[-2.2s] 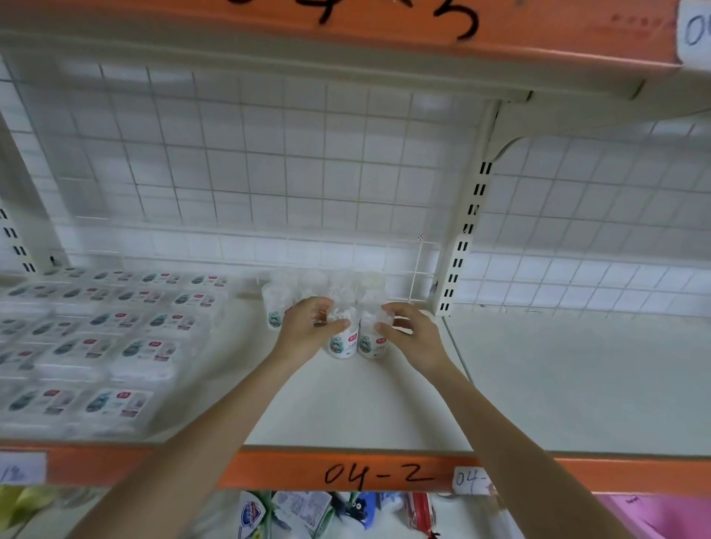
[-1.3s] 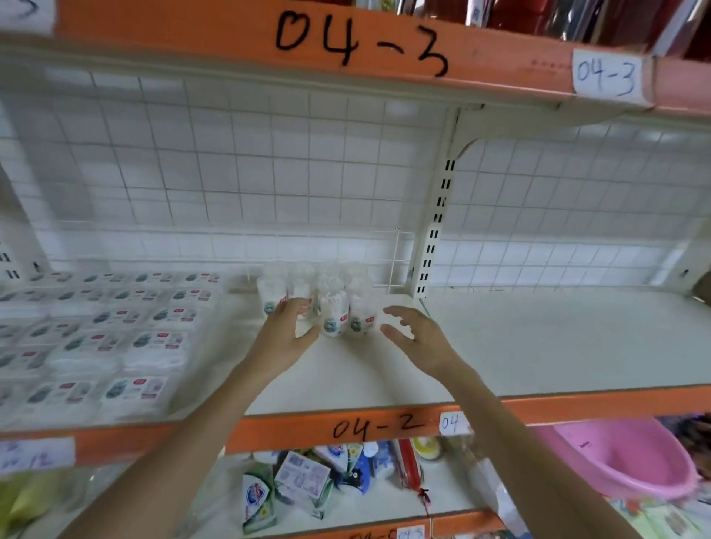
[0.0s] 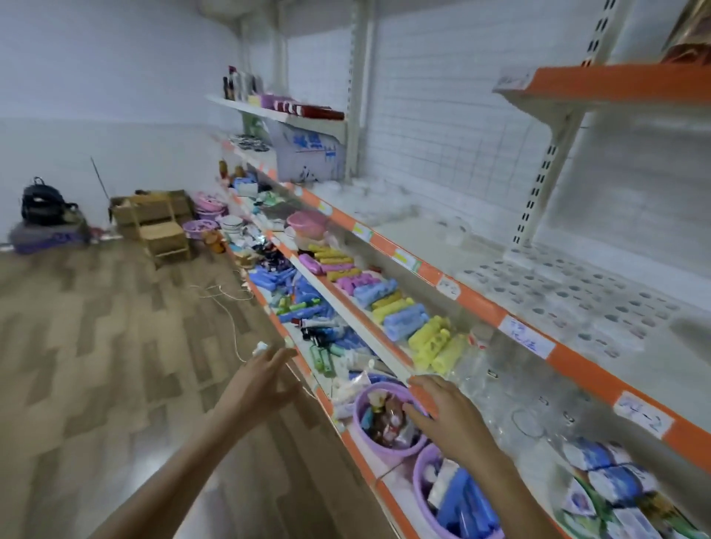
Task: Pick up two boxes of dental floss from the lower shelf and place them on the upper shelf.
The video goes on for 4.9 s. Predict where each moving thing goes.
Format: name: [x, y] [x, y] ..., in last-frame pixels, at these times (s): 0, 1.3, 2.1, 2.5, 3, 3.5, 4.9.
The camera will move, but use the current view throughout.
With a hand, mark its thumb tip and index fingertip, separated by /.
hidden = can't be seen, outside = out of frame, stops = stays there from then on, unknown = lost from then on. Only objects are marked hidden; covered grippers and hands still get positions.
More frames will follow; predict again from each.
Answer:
left hand: [301, 383]/[297, 349] [335, 185]/[338, 176] [381, 190]/[397, 184] [385, 194]/[403, 191] [380, 188]/[392, 177] [372, 199]/[385, 188] [377, 203]/[389, 188]
right hand: [406, 401]/[403, 376] [385, 189]/[387, 182] [395, 200]/[403, 194] [398, 208]/[405, 199] [400, 200]/[404, 194] [411, 195]/[411, 197] [402, 212]/[414, 200]

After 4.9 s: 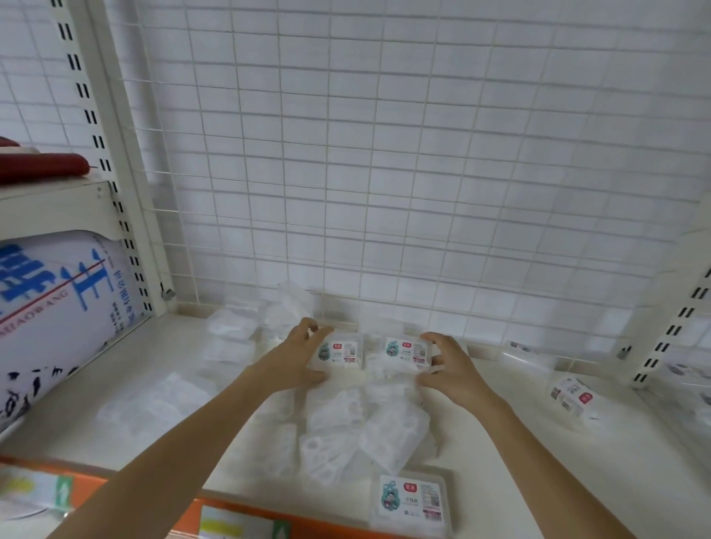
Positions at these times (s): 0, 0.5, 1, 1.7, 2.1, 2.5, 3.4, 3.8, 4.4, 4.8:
clear flat dental floss box: [338, 351] [332, 351] [336, 392] outside outside hidden outside outside outside outside
clear flat dental floss box: [405, 352] [407, 354] [465, 416] outside hidden hidden outside outside outside outside
left hand: [327, 373]/[333, 324] [323, 372]/[319, 330] [315, 422]/[327, 358] outside outside unknown
right hand: [418, 381]/[417, 339] [416, 381]/[415, 341] [476, 458]/[484, 395] outside unknown

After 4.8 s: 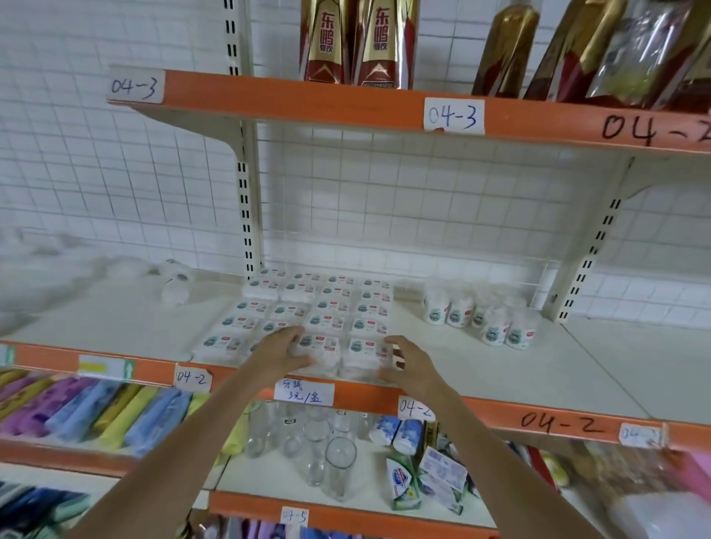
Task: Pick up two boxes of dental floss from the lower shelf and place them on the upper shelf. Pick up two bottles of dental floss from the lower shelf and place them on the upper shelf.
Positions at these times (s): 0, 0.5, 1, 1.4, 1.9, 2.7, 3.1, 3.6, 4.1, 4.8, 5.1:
clear flat dental floss box: [9, 240] [9, 240] [9, 240] [9, 240] [9, 240] [9, 240] [9, 240] [3, 240] [33, 247] [28, 252] [6, 255]
left hand: [312, 360]/[306, 339] [284, 411]/[281, 388] outside outside unknown
right hand: [375, 373]/[383, 340] [398, 423]/[401, 387] outside outside outside outside outside outside [10, 225]/[22, 241] outside/[14, 239] outside

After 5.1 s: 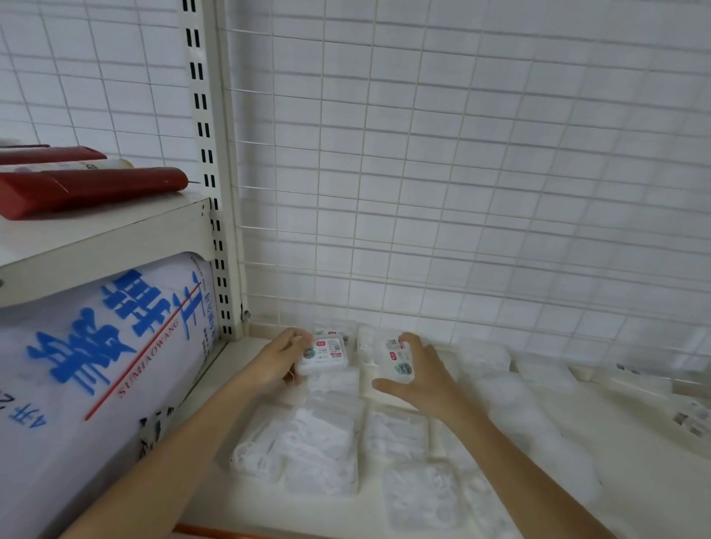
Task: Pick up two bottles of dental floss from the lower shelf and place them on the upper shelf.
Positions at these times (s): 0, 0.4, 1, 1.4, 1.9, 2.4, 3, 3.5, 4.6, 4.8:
clear flat dental floss box: [323, 352] [323, 357] [318, 358] [324, 359] [468, 414] outside outside outside outside outside
clear flat dental floss box: [397, 360] [391, 364] [393, 370] [416, 370] [636, 475] hidden hidden outside outside outside
left hand: [311, 336]/[314, 343] [317, 380]/[313, 341] [306, 382]/[305, 342] [308, 382]/[311, 342] [444, 445]/[462, 384] outside unknown
right hand: [372, 382]/[395, 337] [384, 377]/[392, 329] [412, 357]/[373, 330] [427, 387]/[423, 343] [659, 527]/[662, 447] unknown

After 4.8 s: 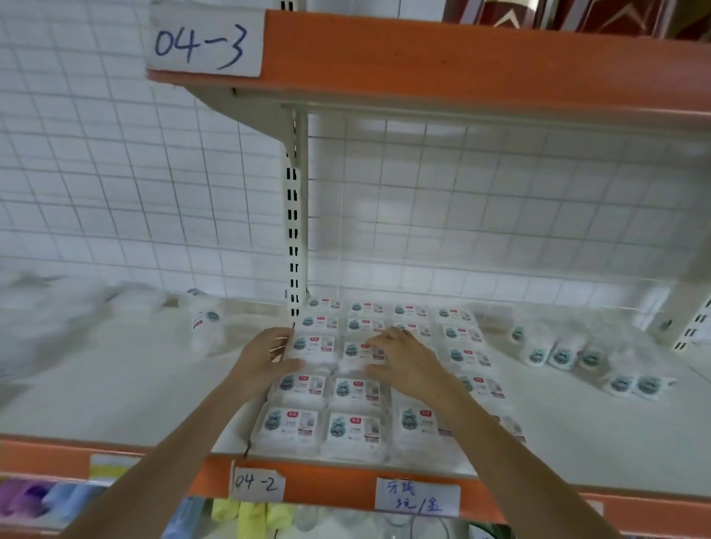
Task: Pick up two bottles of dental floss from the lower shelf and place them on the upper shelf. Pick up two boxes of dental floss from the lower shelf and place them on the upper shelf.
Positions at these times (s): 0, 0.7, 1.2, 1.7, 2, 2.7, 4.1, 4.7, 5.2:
small round dental floss bottle: [192, 301] [192, 301] [192, 301] [192, 301] [192, 301] [192, 301] [206, 307] [179, 316] [168, 321]
left hand: [303, 367]/[294, 336] [303, 365]/[296, 334] [277, 423]/[266, 373] outside outside outside [192, 319]/[210, 294] [169, 333]/[190, 320] [173, 325]/[190, 304]
right hand: [365, 363]/[366, 337] [366, 362]/[367, 344] [403, 448]/[404, 400] outside outside outside [184, 338]/[220, 327] [199, 325]/[221, 302] [191, 322]/[209, 295]

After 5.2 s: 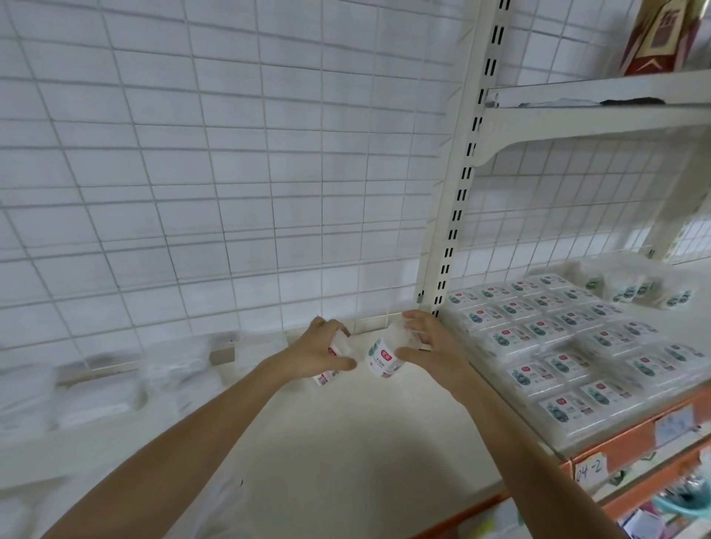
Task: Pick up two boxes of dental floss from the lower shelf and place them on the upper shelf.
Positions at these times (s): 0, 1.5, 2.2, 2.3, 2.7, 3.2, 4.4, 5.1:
small round dental floss bottle: [331, 362] [318, 356] [610, 484] outside outside outside [703, 304] [690, 300]
small round dental floss bottle: [389, 352] [395, 372] outside outside outside outside [666, 301] [656, 299]
left hand: [356, 363]/[350, 336] [329, 345]/[326, 328] [645, 467]/[636, 456] outside outside outside [678, 298]/[636, 284] [659, 291]/[630, 282]
right hand: [395, 353]/[401, 318] [390, 357]/[404, 339] outside outside outside outside [688, 297]/[666, 287] [672, 291]/[656, 281]

